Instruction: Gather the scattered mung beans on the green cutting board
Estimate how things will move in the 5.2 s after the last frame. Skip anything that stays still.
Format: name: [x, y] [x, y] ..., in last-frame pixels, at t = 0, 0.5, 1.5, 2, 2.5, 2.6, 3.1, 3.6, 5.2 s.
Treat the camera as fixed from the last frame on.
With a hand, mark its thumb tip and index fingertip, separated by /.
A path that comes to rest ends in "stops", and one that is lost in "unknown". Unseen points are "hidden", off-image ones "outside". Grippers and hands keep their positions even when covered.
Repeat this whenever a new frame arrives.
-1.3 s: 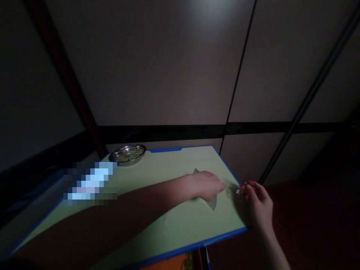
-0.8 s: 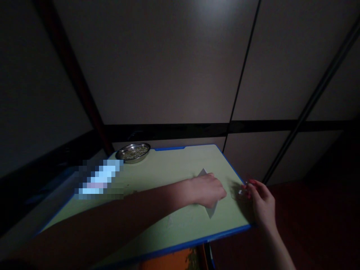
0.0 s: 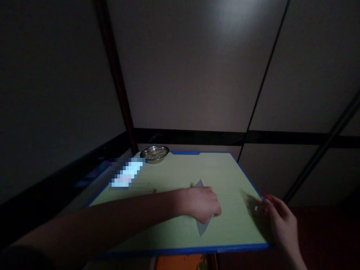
white plastic card: [201, 208] [184, 211] [196, 179] [100, 225] [150, 205] [159, 209] [176, 188] [193, 223] [142, 223]
translucent orange protractor: [259, 208] [258, 208] [259, 206] [216, 211] stops
left hand: [208, 217]/[208, 219] [190, 219]/[190, 223] [194, 179]/[197, 176] [95, 209]/[100, 199] [139, 200]/[137, 189] [151, 203]/[147, 191] [131, 189]/[137, 178] [103, 209]/[106, 207] [89, 212]/[94, 210]
right hand: [264, 200]/[265, 198] [263, 201]/[264, 199] [261, 202]/[262, 199] [213, 207]/[212, 201] [196, 208]/[199, 194] [169, 226]/[172, 198] [185, 206]/[180, 189] [200, 214]/[204, 197] [145, 208]/[148, 197]

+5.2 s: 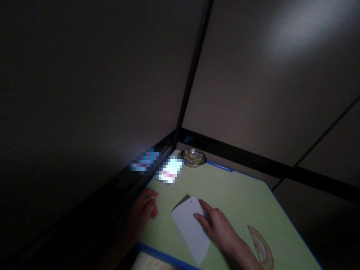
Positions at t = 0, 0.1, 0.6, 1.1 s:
white plastic card: [192, 228] [189, 227] [182, 232] [177, 236]
right hand: [197, 214]/[195, 201] [194, 215]/[191, 200] [184, 221]/[182, 205] [178, 226]/[174, 209]

